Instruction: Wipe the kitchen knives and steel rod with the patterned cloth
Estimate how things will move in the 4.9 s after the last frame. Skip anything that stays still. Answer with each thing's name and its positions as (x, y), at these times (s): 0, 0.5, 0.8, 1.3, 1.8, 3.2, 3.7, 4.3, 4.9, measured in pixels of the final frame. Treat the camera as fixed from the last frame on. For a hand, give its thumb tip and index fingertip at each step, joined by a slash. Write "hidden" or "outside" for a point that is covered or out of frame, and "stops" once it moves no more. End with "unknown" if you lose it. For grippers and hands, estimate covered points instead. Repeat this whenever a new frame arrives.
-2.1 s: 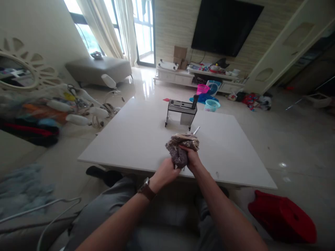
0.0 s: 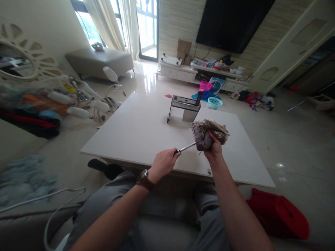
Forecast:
patterned purple-brown cloth: (208, 132) (202, 134) (202, 134) (202, 134) (199, 135) (180, 142) (176, 141) stops
steel honing rod with black handle: (188, 146) (187, 147) (186, 147) (187, 148) (184, 148) hidden (161, 114) (152, 113) (169, 115)
left hand: (180, 154)/(176, 158) (180, 154)/(177, 158) (180, 154)/(178, 158) (182, 155)/(180, 154) (183, 154)/(180, 152) unknown
right hand: (208, 131)/(209, 128) (202, 132)/(202, 129) (202, 132)/(202, 129) (202, 132)/(202, 129) (199, 134)/(199, 130) (177, 142)/(180, 134) (180, 141)/(179, 140) (183, 139)/(180, 137) (176, 145)/(175, 140)

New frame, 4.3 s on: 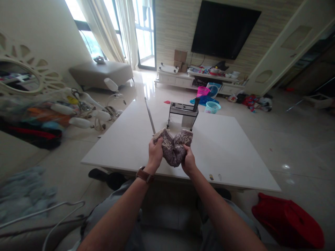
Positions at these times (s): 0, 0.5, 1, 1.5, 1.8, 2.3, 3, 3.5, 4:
patterned purple-brown cloth: (174, 146) (174, 149) (188, 140) (190, 142) (187, 143) (187, 142) (198, 137) (206, 139) (187, 144)
steel honing rod with black handle: (151, 121) (167, 123) (164, 125) (181, 136) (181, 142) (201, 125) (185, 152) (189, 149) (201, 133)
left hand: (162, 137)/(162, 135) (169, 138)/(170, 146) (166, 143)/(162, 148) (177, 152)/(177, 156) (178, 155)/(176, 160) (181, 159)/(180, 162) (184, 162)/(180, 166) (182, 157)/(180, 161) (178, 158)/(179, 159)
right hand: (182, 145)/(180, 143) (176, 152)/(175, 147) (194, 143)/(192, 139) (192, 145)/(191, 139) (187, 148)/(188, 143) (184, 147)/(186, 143) (195, 140)/(198, 136) (202, 139)/(202, 136) (183, 146)/(186, 144)

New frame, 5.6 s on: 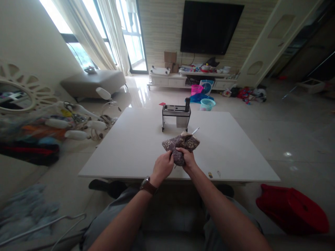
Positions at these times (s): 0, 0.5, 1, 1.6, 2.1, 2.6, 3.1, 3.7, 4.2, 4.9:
patterned purple-brown cloth: (181, 146) (204, 136) (183, 143) (198, 136) (201, 136) (179, 145) (180, 144) (180, 144) (196, 138) (180, 144)
steel honing rod with black handle: (195, 132) (185, 150) (196, 128) (184, 150) (183, 149) (193, 130) (185, 151) (193, 128) (180, 152) (191, 127)
left hand: (172, 155)/(173, 158) (178, 160)/(176, 160) (174, 155)/(174, 160) (179, 158)/(177, 161) (175, 156)/(174, 162) (173, 154)/(173, 162) (179, 160)/(175, 164) (173, 154)/(172, 163) (176, 161)/(174, 163) (174, 155)/(174, 160)
right hand: (177, 148)/(180, 145) (200, 137)/(201, 134) (180, 145)/(182, 142) (194, 138)/(197, 136) (197, 137)/(197, 134) (175, 147)/(179, 144) unknown

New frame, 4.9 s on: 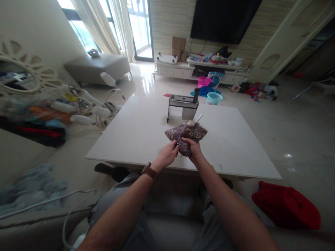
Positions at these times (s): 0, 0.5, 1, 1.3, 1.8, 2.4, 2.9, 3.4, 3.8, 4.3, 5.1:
patterned purple-brown cloth: (186, 135) (192, 133) (213, 130) (190, 135) (193, 133) (201, 132) (184, 137) (195, 136) (193, 133) (207, 131) (190, 131)
steel honing rod with black handle: (199, 119) (181, 143) (190, 141) (179, 145) (182, 144) (185, 141) (197, 124) (184, 146) (183, 141) (187, 139) (179, 138)
left hand: (179, 146)/(178, 150) (180, 146)/(180, 150) (181, 149)/(179, 151) (180, 146)/(179, 150) (182, 146)/(181, 152) (180, 145)/(179, 153) (178, 147)/(178, 153) (184, 151)/(182, 152) (183, 144)/(181, 147) (180, 144)/(177, 147) (179, 141)/(177, 143)
right hand: (183, 138)/(186, 134) (188, 134)/(193, 132) (210, 129)/(211, 127) (187, 136)/(190, 133) (189, 134)/(193, 132) (196, 133)/(198, 130) (180, 141)/(183, 138) (191, 137)/(193, 134) (190, 133)/(192, 132) (201, 130)/(204, 129) (186, 132)/(189, 130)

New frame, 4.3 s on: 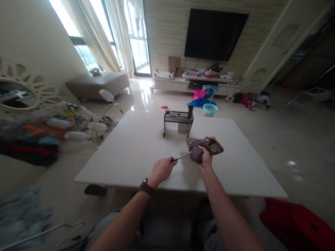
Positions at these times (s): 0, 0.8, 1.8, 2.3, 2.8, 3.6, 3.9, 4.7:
patterned purple-brown cloth: (203, 147) (185, 147) (181, 148) stops
steel honing rod with black handle: (183, 155) (174, 155) (193, 133) (192, 136) (192, 137) (194, 138) stops
right hand: (197, 146)/(200, 144) (181, 148)/(185, 146) (178, 150)/(180, 148) stops

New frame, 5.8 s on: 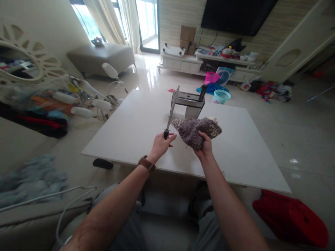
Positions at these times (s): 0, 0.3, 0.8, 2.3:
patterned purple-brown cloth: (199, 131) (191, 131) (176, 135) (165, 125)
steel honing rod with black handle: (171, 114) (161, 112) (149, 105) (180, 119)
left hand: (177, 135)/(174, 138) (175, 131)/(169, 136) (170, 131)/(161, 137) (161, 125)/(162, 122)

